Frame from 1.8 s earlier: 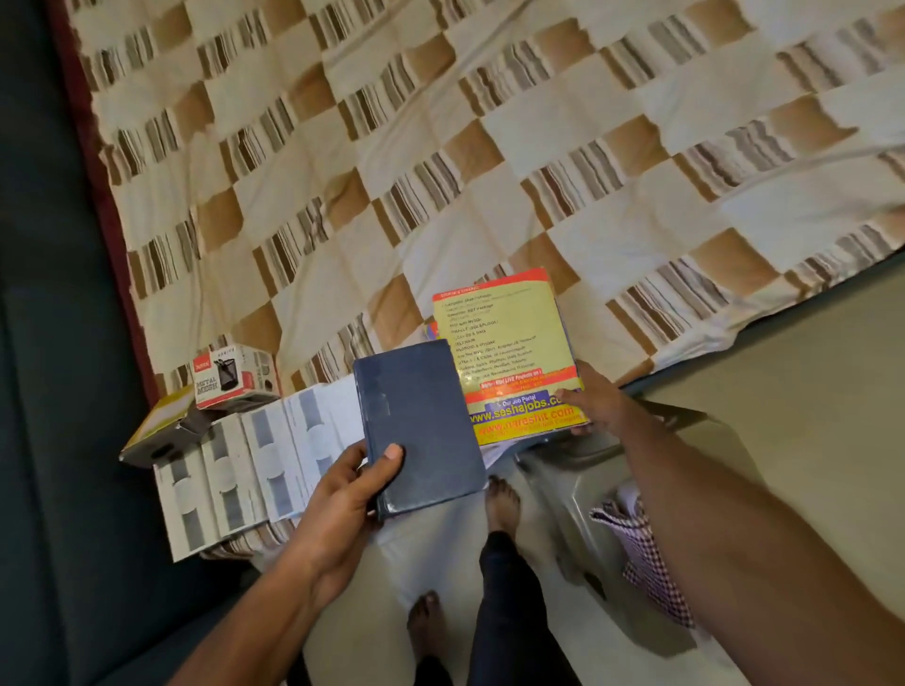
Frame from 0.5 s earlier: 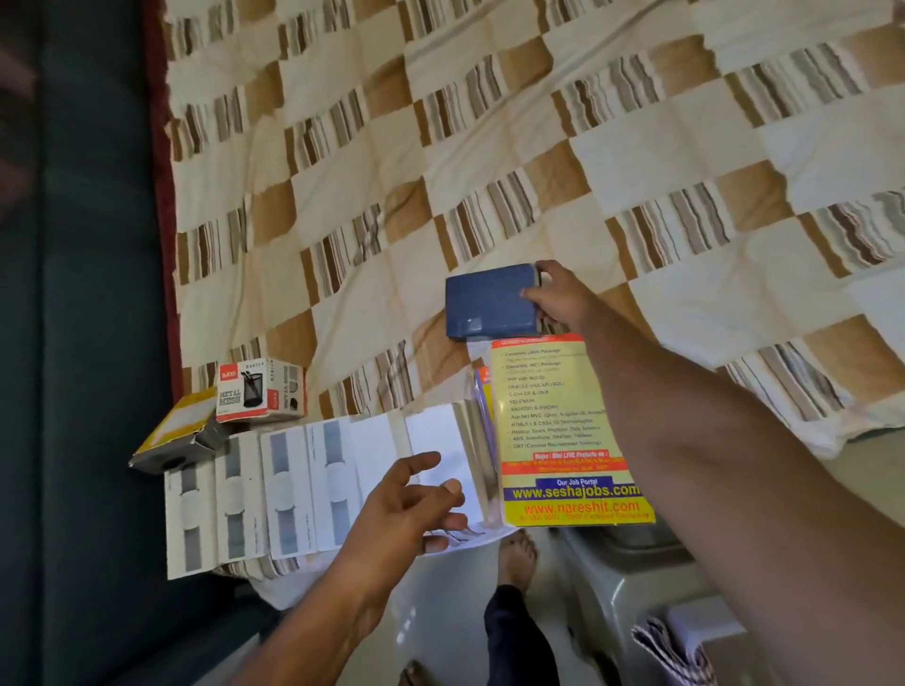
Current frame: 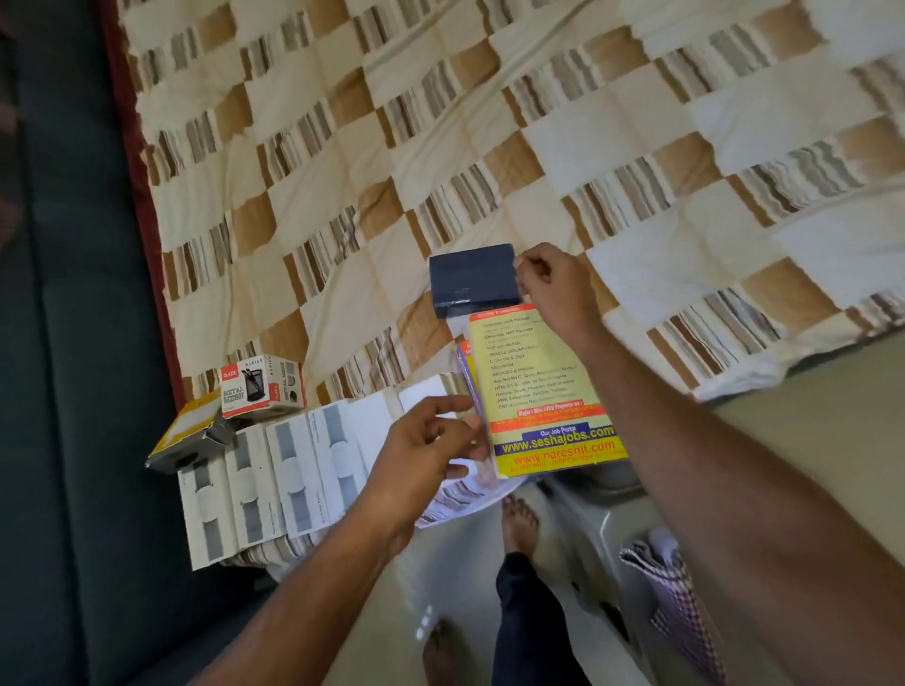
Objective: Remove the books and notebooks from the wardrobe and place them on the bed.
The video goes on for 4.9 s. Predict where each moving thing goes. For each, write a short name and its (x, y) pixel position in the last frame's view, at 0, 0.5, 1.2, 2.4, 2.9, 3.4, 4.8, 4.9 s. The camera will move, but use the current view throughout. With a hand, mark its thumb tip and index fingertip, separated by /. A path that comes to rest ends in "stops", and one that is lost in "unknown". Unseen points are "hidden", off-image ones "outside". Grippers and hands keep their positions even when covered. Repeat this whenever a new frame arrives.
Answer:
left hand: (471, 425)/(476, 410) outside unknown
right hand: (525, 267)/(522, 270) (696, 664)/(683, 664) unknown

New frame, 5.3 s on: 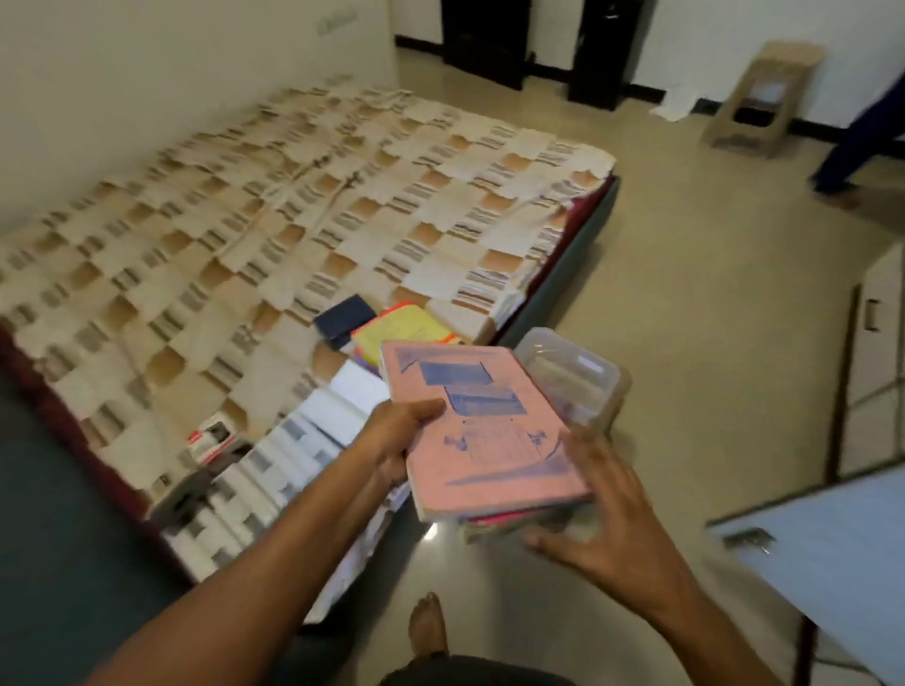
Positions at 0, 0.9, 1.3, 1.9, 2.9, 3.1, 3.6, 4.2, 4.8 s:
notebook stack with pink and cyclist covers: (481, 429) (431, 338) (418, 354) (412, 339) stops
left hand: (443, 412)/(447, 402) (320, 290)/(319, 298) (342, 296)/(338, 301) (448, 290)/(454, 292) outside outside outside outside outside
right hand: (528, 542)/(551, 440) (433, 329)/(446, 326) (421, 351)/(426, 363) (540, 355)/(538, 358) outside outside outside outside outside

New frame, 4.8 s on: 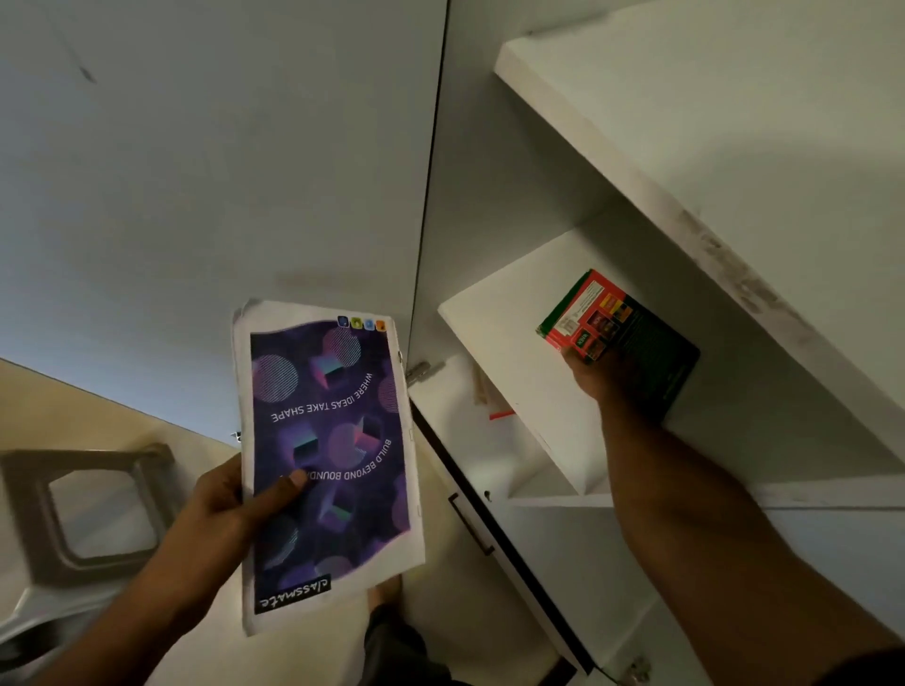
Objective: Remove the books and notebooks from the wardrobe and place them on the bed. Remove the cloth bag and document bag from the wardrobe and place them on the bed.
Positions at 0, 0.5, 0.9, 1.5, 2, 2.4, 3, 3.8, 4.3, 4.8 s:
purple Classmate notebook: (325, 455) (244, 503) outside hidden hidden hidden outside hidden hidden hidden
green and red book: (622, 344) (559, 389) (510, 371) outside outside outside outside outside outside hidden
left hand: (312, 505)/(312, 467) (219, 518)/(225, 500) outside/(7, 612) outside unknown
right hand: (556, 346)/(614, 350) (525, 449)/(556, 406) (519, 426)/(535, 408) outside unknown

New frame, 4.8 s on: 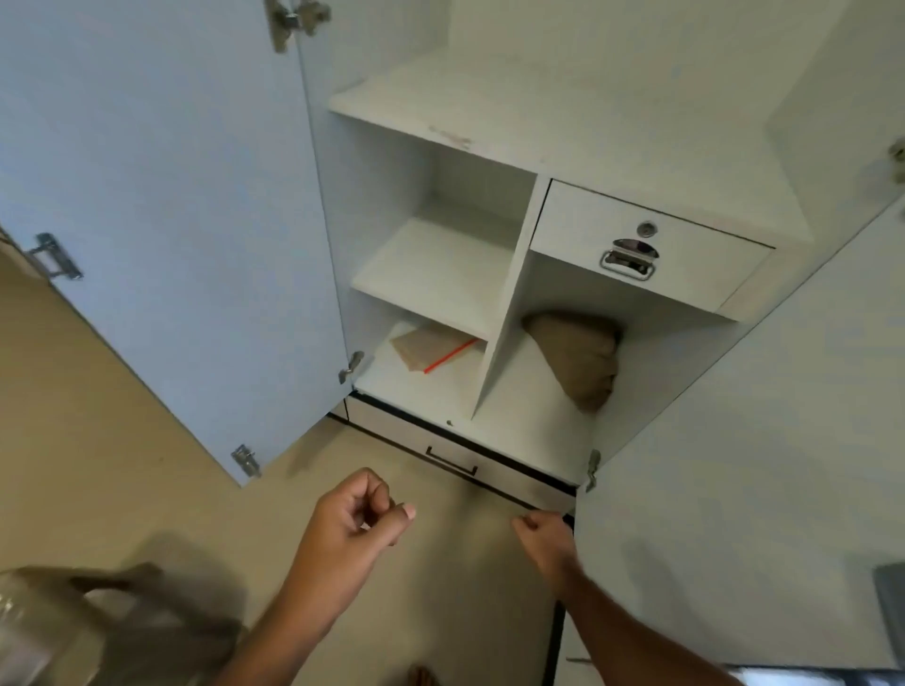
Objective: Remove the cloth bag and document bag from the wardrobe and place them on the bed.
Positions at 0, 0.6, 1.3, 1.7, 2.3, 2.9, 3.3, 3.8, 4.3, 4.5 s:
khaki cloth bag: (577, 354) (577, 354) (577, 354) (575, 355) (543, 401) (542, 420) (529, 410) (490, 477) (336, 504) (264, 540)
left hand: (417, 512)/(379, 527) (502, 354)/(489, 319) (499, 338)/(487, 323) (501, 336)/(488, 326) (498, 337)/(487, 324) (499, 336)/(487, 325) (496, 340)/(487, 323) (406, 452)/(406, 407) (237, 559)/(229, 531) (159, 635)/(148, 610)
right hand: (513, 523)/(522, 544) (533, 435)/(543, 450) (548, 402)/(568, 392) (558, 389)/(584, 367) (518, 436)/(529, 426) (547, 387)/(569, 378) (531, 392)/(544, 382) (483, 451)/(488, 439) (360, 490)/(354, 459) (334, 492)/(317, 471)

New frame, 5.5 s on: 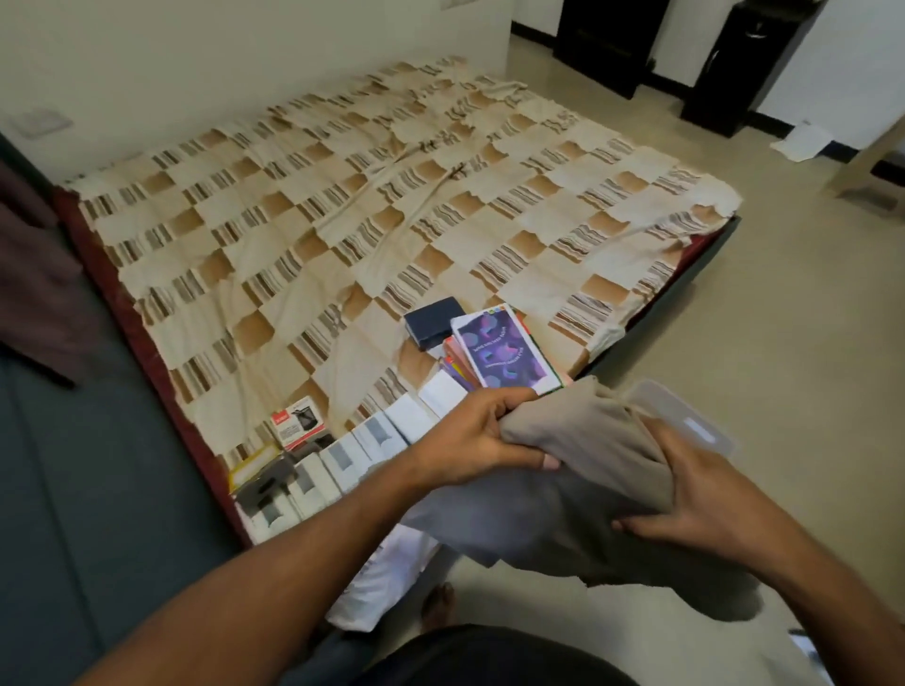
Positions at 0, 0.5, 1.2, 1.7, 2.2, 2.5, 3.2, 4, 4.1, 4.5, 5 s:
khaki cloth bag: (587, 488) (426, 309) (355, 333) (349, 335) (360, 331) stops
left hand: (540, 442)/(541, 405) (366, 270)/(341, 250) (327, 304)/(297, 290) (335, 315)/(311, 303) (418, 317)/(416, 304) (549, 372)/(556, 358) outside outside outside outside outside
right hand: (601, 513)/(604, 421) (443, 263)/(444, 247) (370, 342)/(362, 342) (356, 284)/(342, 279) (447, 301)/(445, 300) (586, 407)/(585, 401) outside outside outside outside outside

